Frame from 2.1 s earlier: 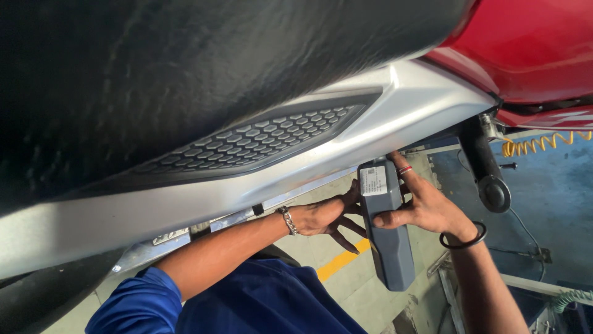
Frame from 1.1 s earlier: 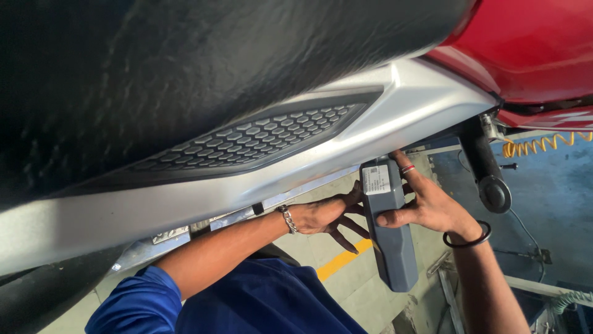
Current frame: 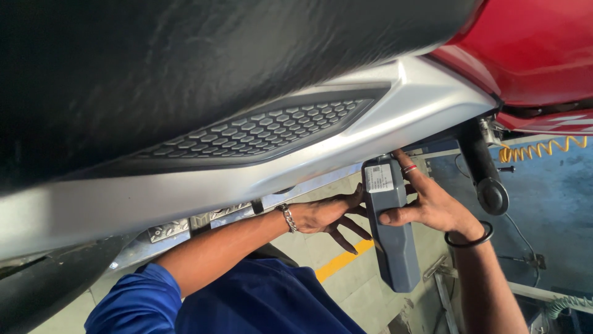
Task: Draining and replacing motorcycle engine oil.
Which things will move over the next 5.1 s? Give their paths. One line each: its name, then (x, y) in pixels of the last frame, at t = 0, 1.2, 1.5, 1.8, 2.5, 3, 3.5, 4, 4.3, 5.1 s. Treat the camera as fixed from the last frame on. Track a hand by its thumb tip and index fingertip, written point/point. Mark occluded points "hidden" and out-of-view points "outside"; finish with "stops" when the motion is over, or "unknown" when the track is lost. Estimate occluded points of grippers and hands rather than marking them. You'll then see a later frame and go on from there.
right hand: (385, 223)/(399, 149) (389, 222)/(398, 151) (389, 224)/(398, 151) (389, 222)/(398, 149) (391, 220)/(396, 149) (387, 217)/(391, 145) (386, 211)/(389, 143) (387, 212)/(392, 145) (390, 210)/(393, 144) (390, 208)/(393, 144)

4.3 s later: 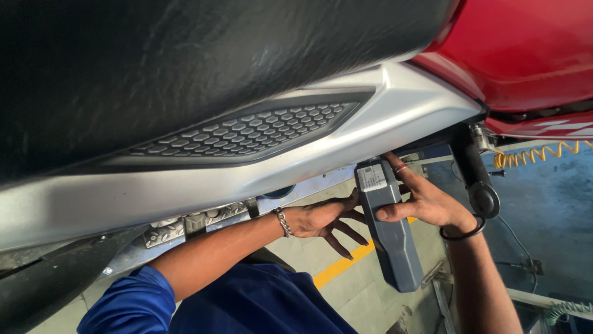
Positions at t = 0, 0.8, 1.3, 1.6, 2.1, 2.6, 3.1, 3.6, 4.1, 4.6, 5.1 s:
right hand: (385, 216)/(391, 152) (385, 214)/(391, 152) (387, 212)/(391, 153) (386, 211)/(392, 153) (387, 210)/(395, 156) (389, 213)/(394, 158) (389, 209)/(395, 155) (388, 210)/(392, 158) (390, 208)/(397, 162) stops

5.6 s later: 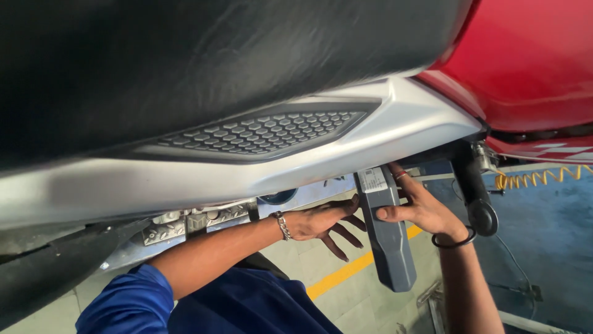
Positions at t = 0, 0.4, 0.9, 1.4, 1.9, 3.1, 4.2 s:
left hand: (358, 197)/(370, 208) (354, 204)/(363, 203) (358, 208)/(369, 200) stops
right hand: (381, 216)/(386, 161) (373, 223)/(378, 159) (378, 225)/(379, 158) (376, 221)/(377, 155) (379, 220)/(375, 153) (381, 219)/(374, 156) (381, 216)/(371, 154)

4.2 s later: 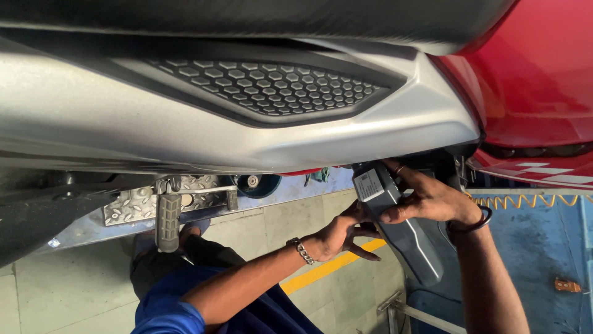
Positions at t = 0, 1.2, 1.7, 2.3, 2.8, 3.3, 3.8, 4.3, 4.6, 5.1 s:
grey plastic oil bottle: (397, 223) (403, 223) (404, 221) (404, 217) (404, 213) (406, 209) (401, 199) (399, 197) (398, 192) (397, 191)
left hand: (364, 210)/(379, 202) (369, 210)/(383, 202) (371, 209)/(384, 202) (366, 198)/(391, 203) (364, 195)/(391, 199) (364, 190)/(394, 193) (359, 184)/(391, 189) (360, 182)/(390, 184) (358, 181)/(389, 185) (359, 178)/(389, 180)
right hand: (386, 219)/(380, 155) (389, 215)/(379, 161) (389, 212)/(380, 165) (386, 210)/(375, 155) (379, 207)/(375, 168) (372, 199)/(380, 160) (386, 183)/(357, 186) (385, 180)/(353, 179) (384, 177)/(353, 179) (358, 185)/(388, 162)

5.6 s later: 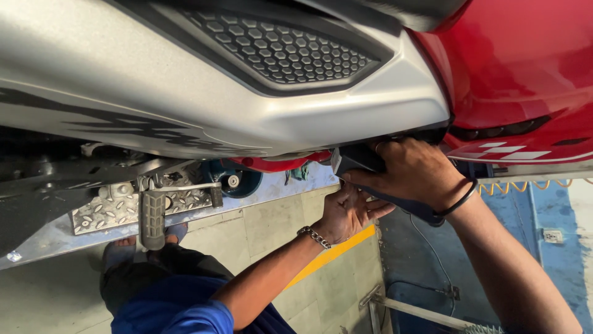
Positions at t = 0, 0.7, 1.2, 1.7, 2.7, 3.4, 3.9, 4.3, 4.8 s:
grey plastic oil bottle: (389, 183) (389, 182) (392, 183) (380, 183) (456, 213) (444, 208) (425, 199) (392, 207) (336, 231)
black bottle cap with pale liner: (168, 203) (168, 203) (168, 203) (168, 203) (168, 203) (168, 203) (168, 208) (168, 212) (192, 209)
left hand: (351, 177)/(378, 175) (347, 175)/(377, 174) (349, 173)/(377, 176) (356, 178)/(367, 204) (278, 286)/(291, 269) (215, 225)/(209, 217) (200, 228)/(200, 210) (204, 222)/(192, 213) (274, 268)/(259, 259)
right hand: (349, 178)/(381, 159) (350, 179)/(388, 162) (351, 182)/(393, 167) (381, 206)/(394, 176) (423, 238)/(403, 208) (394, 221)/(390, 201) (375, 193)/(376, 191) (363, 205)/(375, 196) (329, 255)/(346, 231)

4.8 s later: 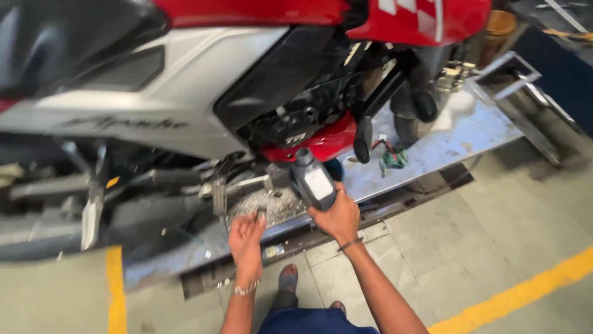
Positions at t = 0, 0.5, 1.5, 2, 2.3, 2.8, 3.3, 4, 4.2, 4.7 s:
grey plastic oil bottle: (315, 184) (344, 245) (193, 258) (128, 277) (166, 257) (200, 297) (184, 296) (218, 241) (222, 231) hidden
black bottle cap with pale liner: (259, 214) (281, 212) (192, 250) (161, 273) (173, 247) outside (198, 320) hidden hidden hidden
oil dipstick with black cap: hidden (285, 181) (285, 181) (285, 181) (285, 181) (285, 181) (285, 181) (293, 193) (297, 197) (307, 212)
left hand: (262, 221)/(253, 217) (308, 231)/(300, 214) (159, 236)/(158, 237) (95, 297)/(65, 266) (111, 278)/(82, 261) outside/(182, 299) (163, 289)/(161, 289) (189, 264)/(194, 261) (198, 244)/(206, 240) (204, 217)/(211, 221)
right hand: (311, 207)/(334, 185) (351, 264)/(359, 229) (200, 273)/(190, 239) (143, 286)/(118, 253) (173, 283)/(168, 246) (238, 307)/(208, 308) (199, 303)/(177, 287) (273, 185)/(281, 182) (275, 185)/(278, 185) (307, 215)/(314, 209)

